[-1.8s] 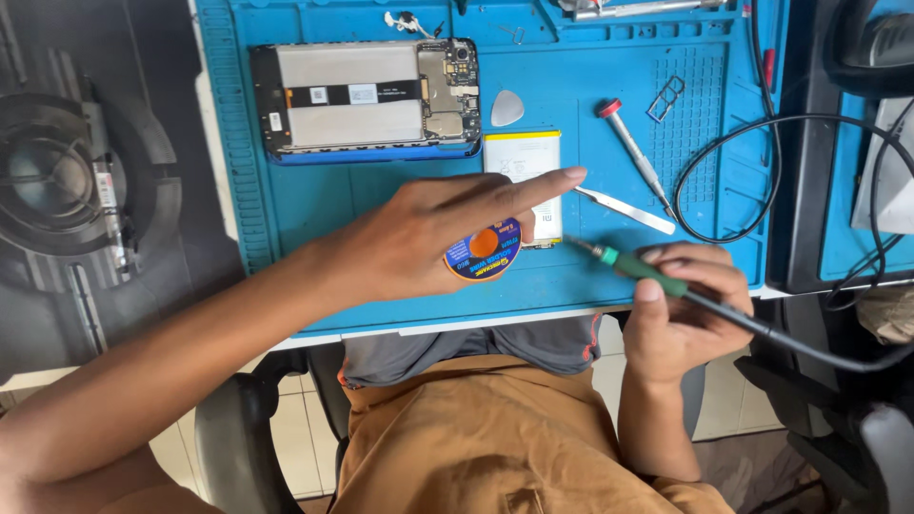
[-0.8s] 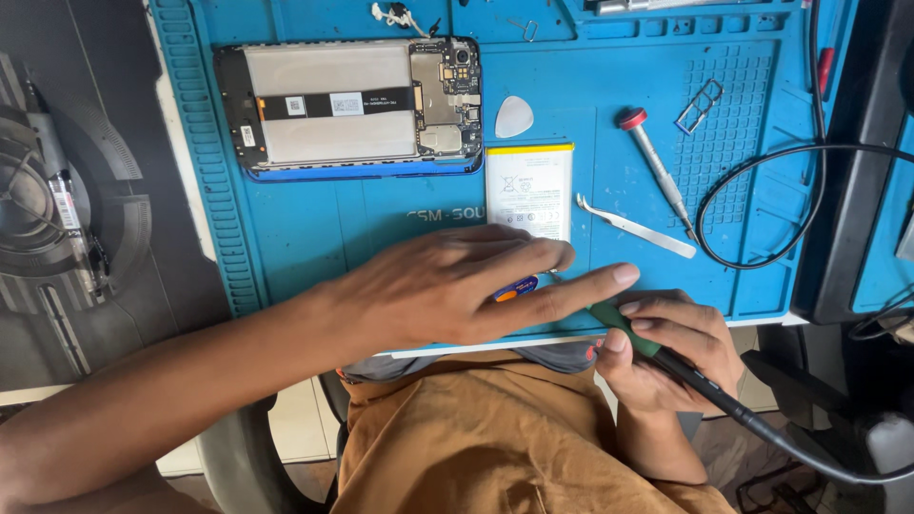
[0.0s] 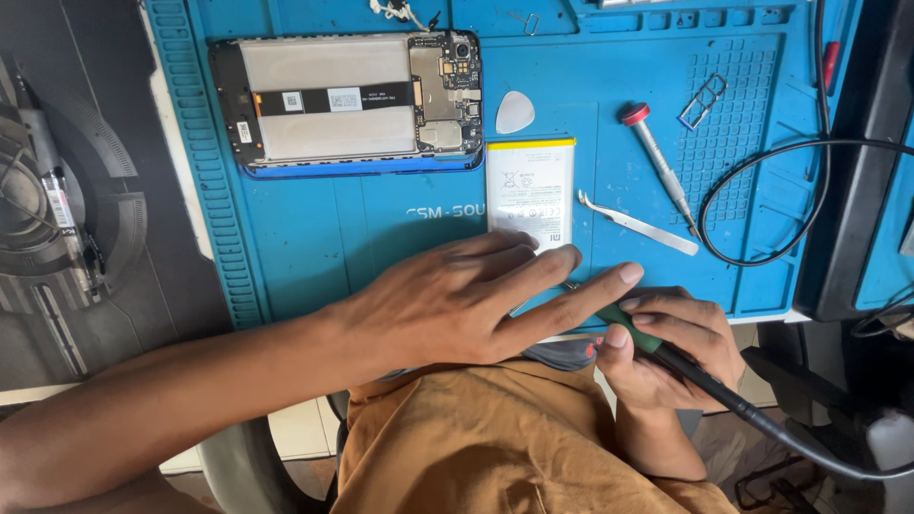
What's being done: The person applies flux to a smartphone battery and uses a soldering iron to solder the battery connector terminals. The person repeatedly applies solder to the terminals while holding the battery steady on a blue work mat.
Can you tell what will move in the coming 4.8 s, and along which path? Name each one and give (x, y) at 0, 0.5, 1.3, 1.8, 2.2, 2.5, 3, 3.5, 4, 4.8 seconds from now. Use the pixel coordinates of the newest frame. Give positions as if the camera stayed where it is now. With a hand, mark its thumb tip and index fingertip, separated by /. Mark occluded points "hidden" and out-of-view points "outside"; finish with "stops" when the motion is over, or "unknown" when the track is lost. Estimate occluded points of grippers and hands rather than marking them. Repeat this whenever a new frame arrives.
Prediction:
green-handled soldering iron: (646, 340) (651, 337) (627, 318) (612, 285) (623, 283) (698, 328) (640, 340) stops
blue solder wire spool: (517, 303) (520, 299) (482, 369) (462, 323) (472, 300) (485, 279) hidden hidden hidden hidden
left hand: (545, 287)/(624, 276) (550, 290)/(623, 264) (537, 382)/(573, 299) (514, 332)/(521, 327) (497, 311)/(504, 301) (482, 302)/(501, 286) (485, 291)/(490, 275) (492, 295)/(500, 278) (496, 294)/(500, 279) (497, 294)/(494, 283)
right hand: (609, 327)/(653, 314) (619, 327)/(659, 313) (559, 322)/(575, 330) (557, 280)/(569, 295) (591, 283)/(604, 296) (703, 371)/(721, 318) (639, 348)/(661, 328) (627, 339)/(654, 321) (628, 333)/(656, 321) (624, 324)/(660, 310)

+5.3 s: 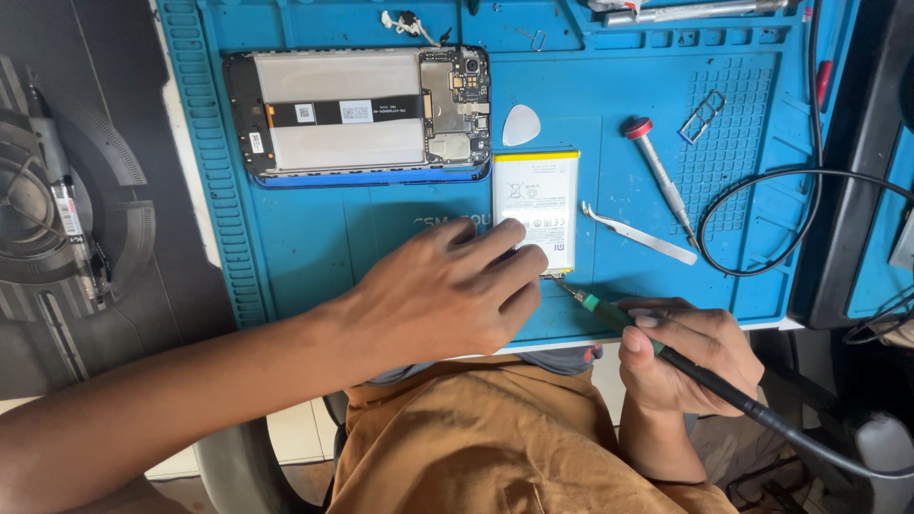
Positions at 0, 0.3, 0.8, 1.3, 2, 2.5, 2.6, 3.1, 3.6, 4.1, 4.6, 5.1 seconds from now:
green-handled soldering iron: (636, 333) (634, 333) (632, 336) (645, 342) (633, 336) (636, 337) (639, 339) (702, 400) (689, 458) (670, 433) (648, 446) (614, 448)
right hand: (625, 331)/(654, 318) (620, 334)/(653, 320) (623, 337)/(652, 325) (661, 347)/(676, 338) (632, 341)/(658, 326) (636, 341)/(660, 333) (638, 344)/(661, 334) (700, 457)/(742, 426) outside/(753, 506) outside/(743, 498) outside/(736, 492) outside/(720, 480)

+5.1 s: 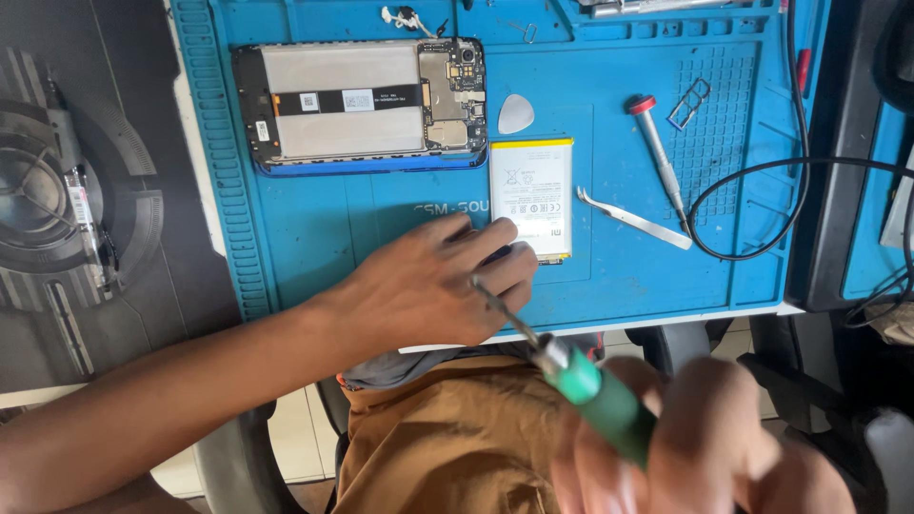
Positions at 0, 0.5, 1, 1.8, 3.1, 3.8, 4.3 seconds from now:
green-handled soldering iron: (620, 415) (712, 291) (614, 332) (610, 328) (619, 333) stops
left hand: (493, 290)/(482, 282) (496, 292)/(497, 278) (504, 286)/(502, 275) (505, 285)/(505, 271) (500, 290)/(506, 274) (486, 248)/(485, 222) (479, 250)/(495, 224)
right hand: (799, 485)/(723, 439) (704, 334)/(731, 295) (619, 351)/(640, 338) (612, 338)/(642, 321) (632, 353)/(650, 333) (636, 350)/(652, 331) (629, 344)/(646, 325)

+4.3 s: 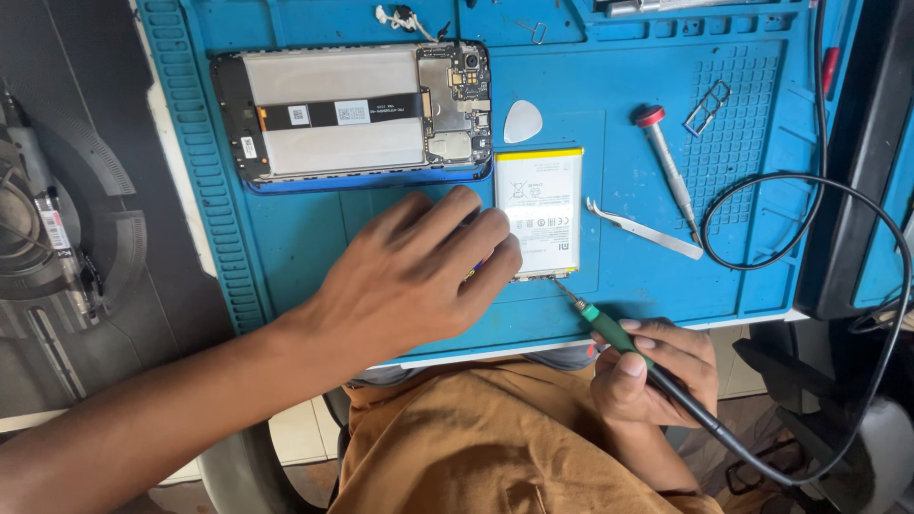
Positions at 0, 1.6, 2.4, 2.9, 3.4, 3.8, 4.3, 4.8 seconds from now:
blue solder wire spool: (478, 266) (471, 255) (472, 253) (471, 252) (470, 247) stops
left hand: (475, 266)/(492, 240) (476, 258)/(479, 243) (472, 258)/(474, 244) (474, 254)/(474, 243) (473, 253)/(472, 240) stops

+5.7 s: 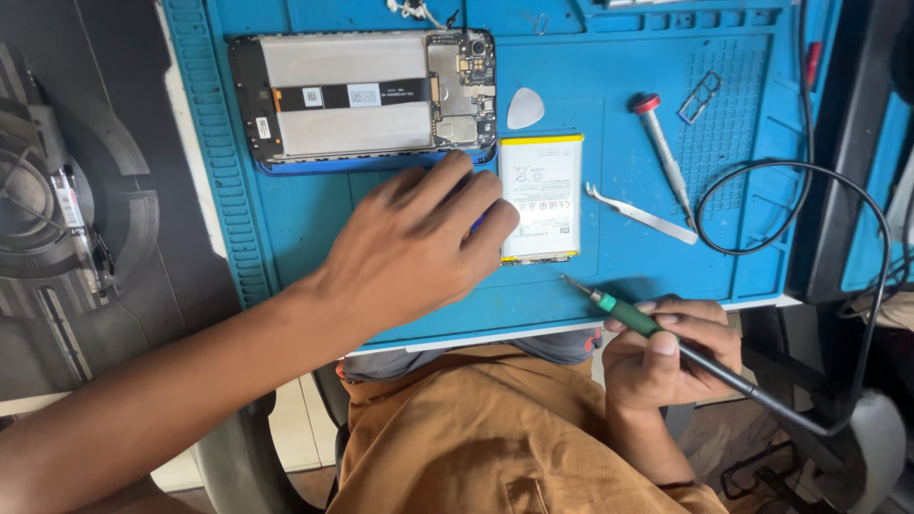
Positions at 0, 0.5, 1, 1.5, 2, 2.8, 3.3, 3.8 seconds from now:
green-handled soldering iron: (643, 324) (691, 173) outside outside outside outside outside outside
left hand: (481, 227)/(481, 219) (478, 261)/(471, 254) (476, 267)/(471, 258) (481, 257)/(470, 254) stops

